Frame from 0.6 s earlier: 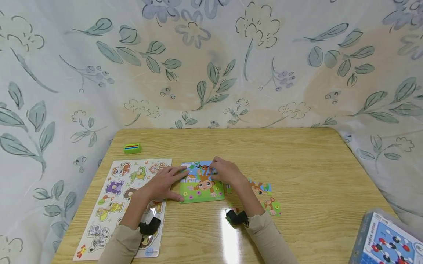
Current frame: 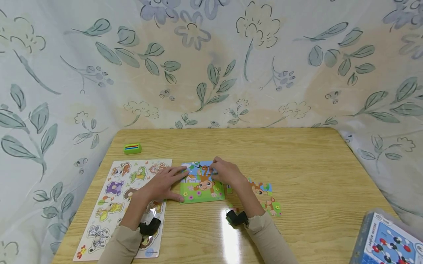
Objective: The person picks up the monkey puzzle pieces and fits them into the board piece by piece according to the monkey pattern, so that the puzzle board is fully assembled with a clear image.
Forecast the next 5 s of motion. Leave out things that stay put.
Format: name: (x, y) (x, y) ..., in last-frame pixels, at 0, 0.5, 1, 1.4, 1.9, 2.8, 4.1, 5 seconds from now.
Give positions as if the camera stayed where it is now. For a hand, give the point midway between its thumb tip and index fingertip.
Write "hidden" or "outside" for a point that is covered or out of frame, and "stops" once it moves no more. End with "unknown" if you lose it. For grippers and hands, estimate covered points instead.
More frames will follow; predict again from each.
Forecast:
right hand: (211, 176) (212, 177) (211, 180) (210, 180) (210, 178) (243, 182) (238, 192) (238, 192)

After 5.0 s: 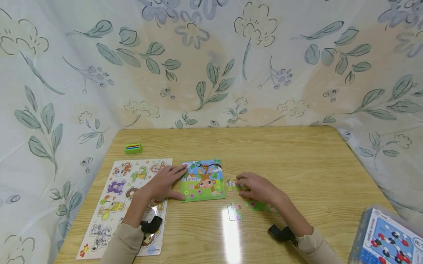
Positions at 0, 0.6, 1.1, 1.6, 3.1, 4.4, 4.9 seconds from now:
house and fence puzzle piece: (234, 185) (235, 186) (234, 186) (233, 184) (228, 183) (201, 186) (191, 181)
right hand: (239, 191) (240, 193) (239, 192) (237, 189) (231, 187) (204, 190) (194, 181)

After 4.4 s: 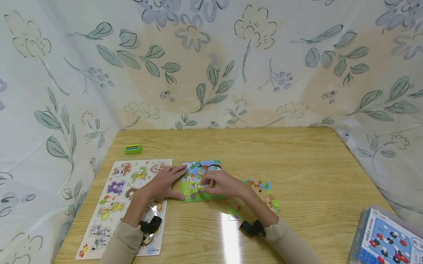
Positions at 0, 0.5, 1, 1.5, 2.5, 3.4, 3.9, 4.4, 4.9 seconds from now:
house and fence puzzle piece: (200, 186) (190, 181) stops
right hand: (203, 190) (193, 181) (193, 182) (193, 183) (193, 187) (192, 184) (194, 183) (189, 183) (189, 184)

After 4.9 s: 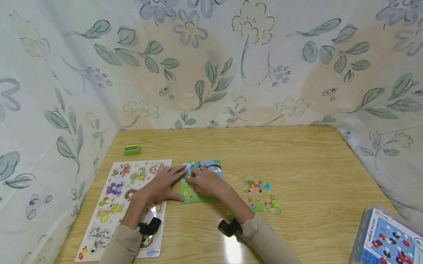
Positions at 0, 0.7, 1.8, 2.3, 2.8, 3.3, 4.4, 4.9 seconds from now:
right hand: (190, 185) (199, 178) (251, 186) (251, 191) (252, 190) stops

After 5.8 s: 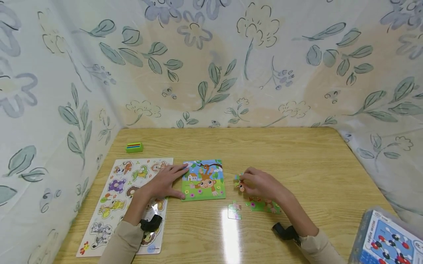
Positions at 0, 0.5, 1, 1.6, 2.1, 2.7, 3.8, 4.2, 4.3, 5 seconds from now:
monkey face center puzzle piece: (242, 183) (241, 182) (238, 184) (234, 182) (216, 183) (205, 180) (202, 179) stops
right hand: (243, 185) (242, 185) (239, 186) (236, 184) (218, 182) (206, 183) stops

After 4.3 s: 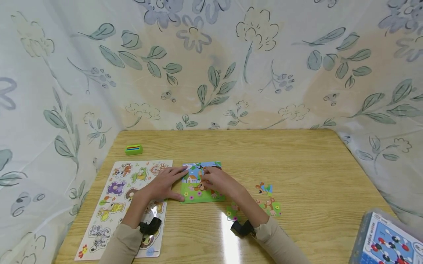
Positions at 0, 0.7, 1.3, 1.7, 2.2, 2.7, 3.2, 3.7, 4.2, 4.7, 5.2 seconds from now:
right hand: (203, 186) (203, 188) (201, 186) (202, 186) (259, 184) (265, 189) (264, 190) (263, 190) stops

